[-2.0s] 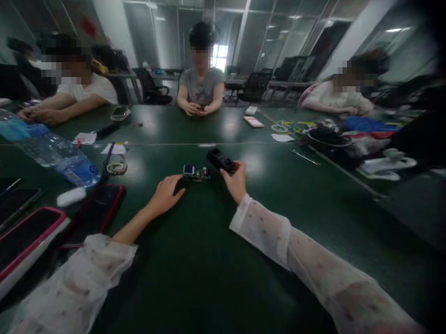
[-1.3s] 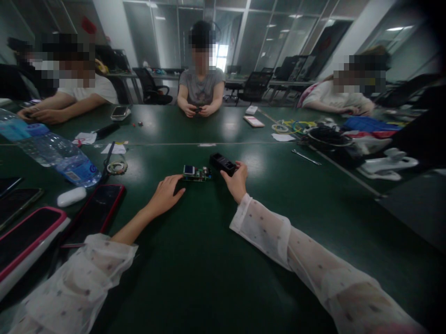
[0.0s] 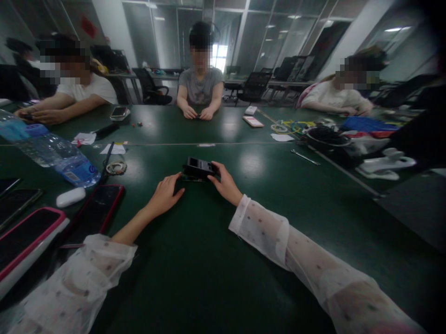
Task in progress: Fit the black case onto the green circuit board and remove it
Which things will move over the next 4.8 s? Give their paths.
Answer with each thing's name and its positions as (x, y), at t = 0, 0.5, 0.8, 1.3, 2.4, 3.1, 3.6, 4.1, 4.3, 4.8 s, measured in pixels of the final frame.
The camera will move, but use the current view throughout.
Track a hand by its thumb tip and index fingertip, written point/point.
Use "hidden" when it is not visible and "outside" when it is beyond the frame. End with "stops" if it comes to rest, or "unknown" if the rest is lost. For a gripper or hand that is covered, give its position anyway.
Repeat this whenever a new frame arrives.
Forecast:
black plastic case: (201, 168) (198, 174) (198, 174) (199, 173) (209, 160) (218, 165) (218, 166) (207, 162) (201, 166) (200, 171)
right hand: (209, 176)/(210, 162) (207, 180)/(204, 165) (207, 181)/(206, 164) (207, 182)/(207, 166) (213, 172)/(222, 160) (220, 174)/(230, 162) (221, 173)/(228, 163) (213, 173)/(218, 158) (212, 175)/(214, 159) (210, 178)/(209, 162)

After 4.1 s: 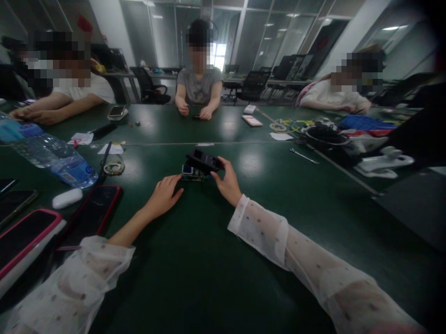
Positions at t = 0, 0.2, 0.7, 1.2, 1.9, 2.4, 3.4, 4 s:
black plastic case: (206, 161) (200, 166) (199, 171) (197, 173) (198, 174) (198, 174) (218, 164) (218, 165)
left hand: (182, 189)/(183, 176) (182, 189)/(183, 176) (182, 189)/(178, 168) (183, 189)/(181, 173) stops
right hand: (212, 172)/(217, 157) (211, 175)/(212, 158) (209, 177)/(208, 162) (206, 180)/(204, 165) (205, 182)/(207, 167) (205, 182)/(207, 168) (219, 171)/(229, 162) (219, 172)/(229, 160)

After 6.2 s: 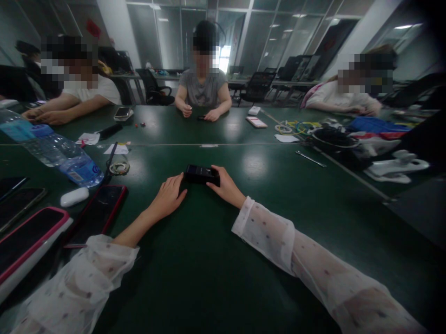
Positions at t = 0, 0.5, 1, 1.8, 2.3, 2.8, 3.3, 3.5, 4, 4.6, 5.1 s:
black plastic case: (202, 174) (203, 176) (204, 176) (205, 174) (211, 162) (223, 165) (223, 167) (222, 166) (208, 166) (203, 171) (203, 175)
right hand: (209, 183)/(210, 166) (209, 184)/(208, 168) (210, 183)/(210, 165) (210, 182)/(212, 168) (216, 173)/(223, 161) (224, 172)/(232, 161) (224, 174)/(233, 163) (224, 174)/(231, 164) (214, 175)/(218, 160) (213, 177)/(213, 162) (210, 182)/(210, 168)

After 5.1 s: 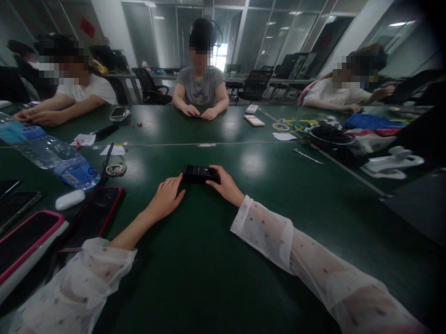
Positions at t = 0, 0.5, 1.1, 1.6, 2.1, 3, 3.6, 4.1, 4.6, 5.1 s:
black plastic case: (201, 174) (201, 174) (201, 174) (202, 174) (201, 175) (205, 168) (230, 160) stops
right hand: (208, 182)/(208, 167) (207, 183)/(208, 168) (208, 184)/(209, 168) (207, 184)/(209, 169) (207, 183)/(210, 168) (209, 178)/(215, 164) (231, 168)/(242, 160) (231, 170)/(241, 159) (229, 168)/(239, 161) (229, 167)/(239, 160)

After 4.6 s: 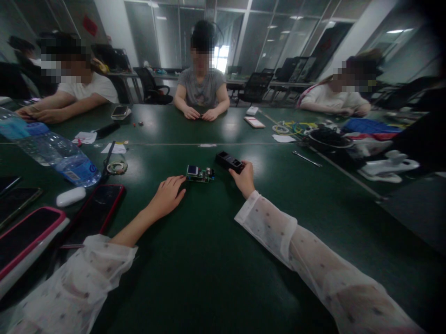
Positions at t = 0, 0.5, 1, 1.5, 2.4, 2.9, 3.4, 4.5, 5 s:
black plastic case: (230, 163) (230, 163) (231, 158) (209, 165) (203, 175) (202, 176) (202, 176) (204, 174) (218, 157)
left hand: (185, 190)/(187, 178) (185, 189)/(187, 179) (185, 189)/(188, 179) (185, 190)/(187, 179) (185, 189)/(184, 175) (185, 189)/(183, 174) (185, 189)/(184, 174) (185, 190)/(182, 170) (185, 190)/(186, 178)
right hand: (230, 169)/(240, 161) (229, 167)/(240, 160) (232, 165)/(242, 159) (214, 174)/(221, 159) (209, 183)/(209, 168) (209, 183)/(209, 169) (209, 184)/(208, 168) (209, 182)/(210, 168) (222, 168)/(231, 156)

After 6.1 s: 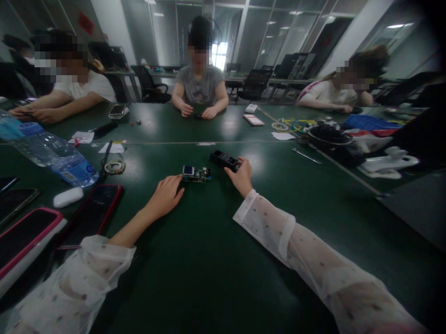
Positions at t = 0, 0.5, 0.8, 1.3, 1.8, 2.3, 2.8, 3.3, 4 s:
black plastic case: (225, 161) (225, 161) (225, 161) (225, 162) (225, 161) (225, 161) (227, 151) (205, 166) (198, 174)
right hand: (227, 169)/(238, 158) (226, 168)/(236, 159) (227, 168)/(236, 158) (226, 167)/(235, 158) (226, 166)/(234, 158) (226, 169)/(234, 158) (229, 163)/(239, 151) (210, 175)/(216, 157) (206, 184)/(205, 167)

